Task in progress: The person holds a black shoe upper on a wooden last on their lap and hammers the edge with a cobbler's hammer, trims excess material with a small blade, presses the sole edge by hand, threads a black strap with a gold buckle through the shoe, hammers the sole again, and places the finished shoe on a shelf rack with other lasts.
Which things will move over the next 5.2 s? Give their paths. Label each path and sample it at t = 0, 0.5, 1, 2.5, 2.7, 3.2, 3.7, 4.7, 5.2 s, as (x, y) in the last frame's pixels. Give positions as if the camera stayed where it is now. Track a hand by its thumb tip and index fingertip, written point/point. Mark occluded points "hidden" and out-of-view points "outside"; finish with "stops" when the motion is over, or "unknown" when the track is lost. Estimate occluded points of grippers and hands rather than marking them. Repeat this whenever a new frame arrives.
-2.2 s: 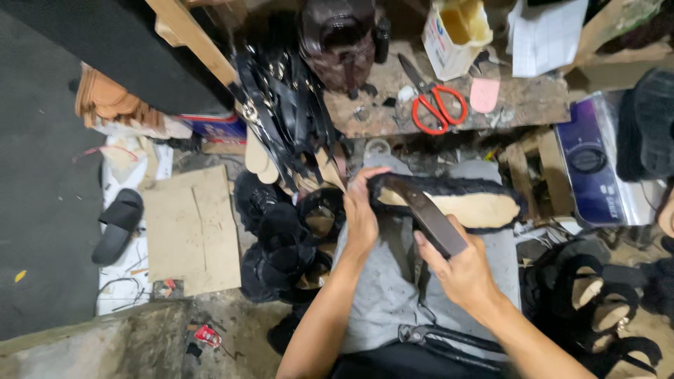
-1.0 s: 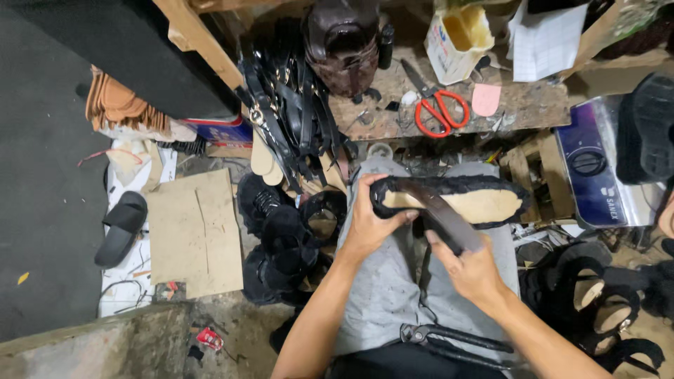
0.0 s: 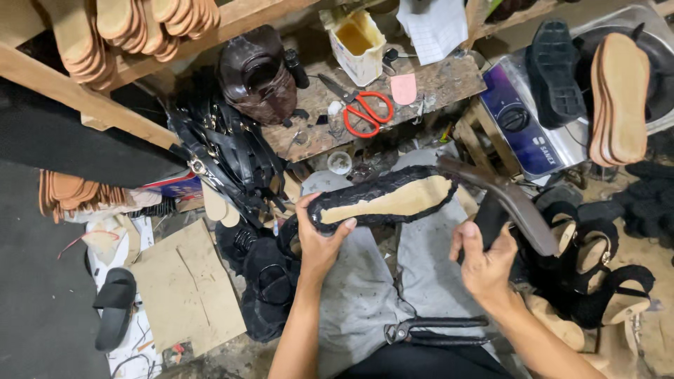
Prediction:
black shoe on wooden last: (381, 200) (381, 198) (381, 211) (375, 249) (384, 256) (381, 254) (368, 227) (426, 187) (458, 176)
cobbler's hammer with black handle: (497, 205) (521, 188) (510, 249) (458, 344) stops
left hand: (353, 220)/(319, 192) (349, 221)/(319, 194) (345, 238)/(316, 211) (381, 287)/(352, 253) (393, 287)/(370, 245) (335, 235)/(378, 215) (319, 212)/(374, 186) unknown
right hand: (455, 219)/(457, 215) (504, 214)/(497, 221) (504, 273)/(493, 275) (425, 278)/(438, 226) (398, 307)/(422, 255) (398, 315)/(419, 275) (392, 304)/(413, 237) (474, 212)/(432, 193) (499, 219)/(452, 198)

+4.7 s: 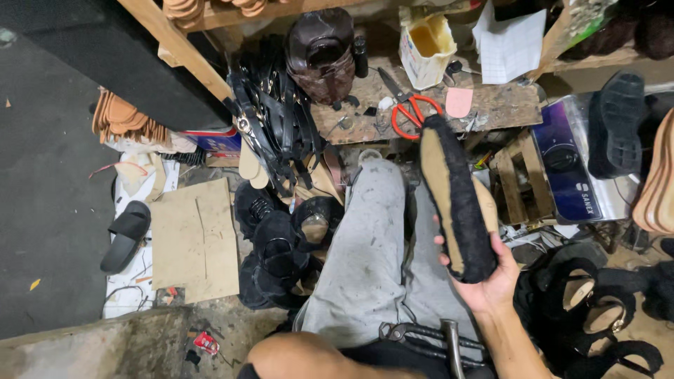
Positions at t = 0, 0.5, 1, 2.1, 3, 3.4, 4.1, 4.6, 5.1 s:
black shoe on wooden last: (456, 200) (491, 199) (477, 200) (412, 195) (414, 199) (405, 199) (401, 194) (401, 194) (398, 202)
cobbler's hammer with black handle: (454, 353) (454, 353) (454, 353) (548, 299) (585, 233) (594, 248) (544, 216) (541, 217) (518, 137)
right hand: (498, 236)/(460, 208) (522, 250)/(478, 219) (513, 249)/(471, 216) (517, 319)/(523, 295) (517, 236)/(525, 222) (528, 240)/(528, 234) (507, 232)/(501, 247) (516, 229)/(503, 242) (505, 160)/(522, 148)

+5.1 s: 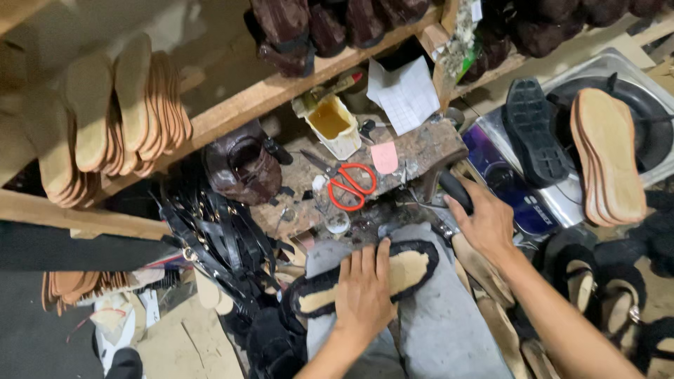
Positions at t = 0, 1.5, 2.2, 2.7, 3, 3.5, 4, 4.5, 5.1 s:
black shoe on wooden last: (363, 282) (407, 333) (468, 349) (439, 351) (397, 350) (429, 335) outside (460, 333) (381, 311)
cobbler's hammer with black handle: (448, 181) (428, 158) stops
left hand: (395, 301)/(383, 239) (309, 294)/(381, 253) (468, 373)/(462, 335) (412, 347)/(398, 301) (340, 330)/(322, 276) (397, 249)/(399, 228) (424, 261)/(429, 244) (379, 286)/(382, 260) (324, 288)/(398, 276)
right hand: (449, 199)/(460, 181) outside/(451, 326) (476, 331)/(446, 355) (470, 342)/(428, 343) (462, 369)/(406, 332) outside/(432, 338) outside/(431, 374) outside/(468, 343) (444, 350)/(451, 310)

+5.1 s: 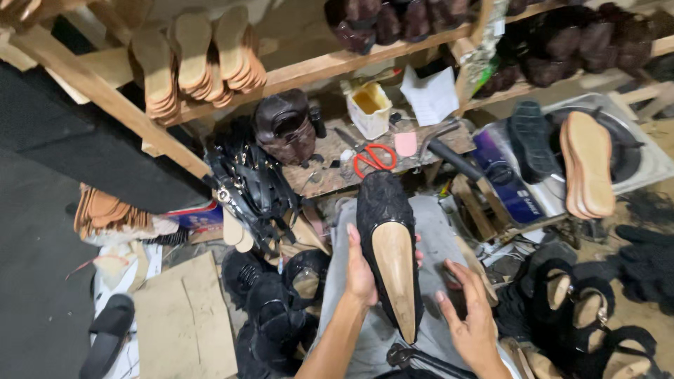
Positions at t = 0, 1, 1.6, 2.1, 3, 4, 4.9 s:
black shoe on wooden last: (390, 253) (372, 218) (371, 217) (372, 220) (351, 226) (355, 226) (429, 248)
left hand: (345, 226)/(408, 227) (338, 204)/(376, 193) (337, 207)/(377, 195) (338, 206)/(375, 194) (336, 214)/(355, 205) (339, 220)/(353, 211) (384, 229)/(389, 214)
right hand: (437, 295)/(447, 263) (442, 278)/(438, 267) (442, 276)/(436, 268) (443, 277)/(437, 268) (391, 274)/(411, 264) (396, 270)/(415, 263) (438, 276)/(416, 279)

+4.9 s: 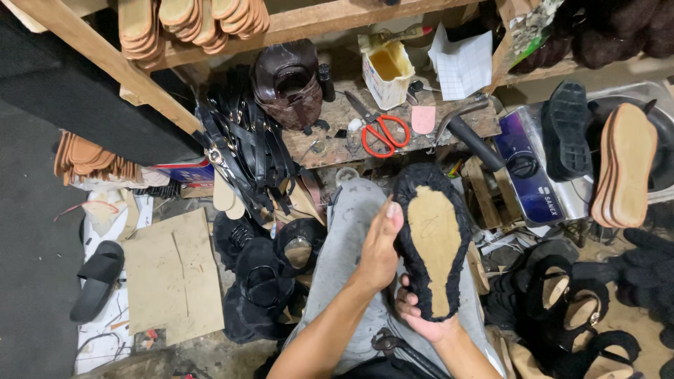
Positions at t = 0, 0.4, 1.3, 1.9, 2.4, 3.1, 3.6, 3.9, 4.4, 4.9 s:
black shoe on wooden last: (433, 240) (431, 247) (411, 250) (405, 247) (399, 247) (397, 264) (408, 243) (374, 213) (357, 200) (356, 205)
left hand: (387, 216)/(394, 197) (398, 213)/(415, 191) (400, 203)/(407, 191) (419, 227)/(384, 171) (389, 214)/(373, 167) (354, 173)/(396, 191) (351, 223)/(388, 209) (334, 204)/(396, 208) (329, 194)/(373, 193) (328, 198)/(369, 192)
right hand: (437, 268)/(413, 268) (440, 263)/(408, 285) (443, 267)/(402, 268) (444, 270)/(401, 263) (441, 272)/(402, 258) (411, 334)/(438, 303) (405, 313)/(437, 276) (414, 286)/(434, 238) (413, 258)/(429, 218) (413, 257)/(427, 218)

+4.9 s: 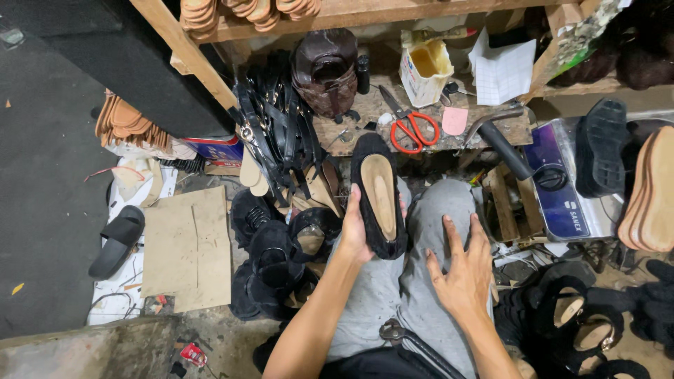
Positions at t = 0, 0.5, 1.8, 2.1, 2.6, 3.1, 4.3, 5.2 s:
black shoe on wooden last: (378, 196) (382, 195) (390, 196) (388, 199) (459, 209) (516, 216) (451, 190) (428, 210)
left hand: (351, 186)/(392, 185) (350, 180)/(392, 176) (358, 182)/(398, 180) (358, 182)/(397, 179) (410, 221)/(422, 190) (393, 190)/(392, 174) (426, 229)/(415, 156) (375, 190)/(366, 172)
right hand: (429, 253)/(448, 216) (428, 252)/(447, 216) (430, 252)/(448, 217) (432, 253)/(448, 219) (483, 269)/(454, 242) (503, 269)/(476, 250) (461, 272)/(456, 256) (461, 261)/(454, 252)

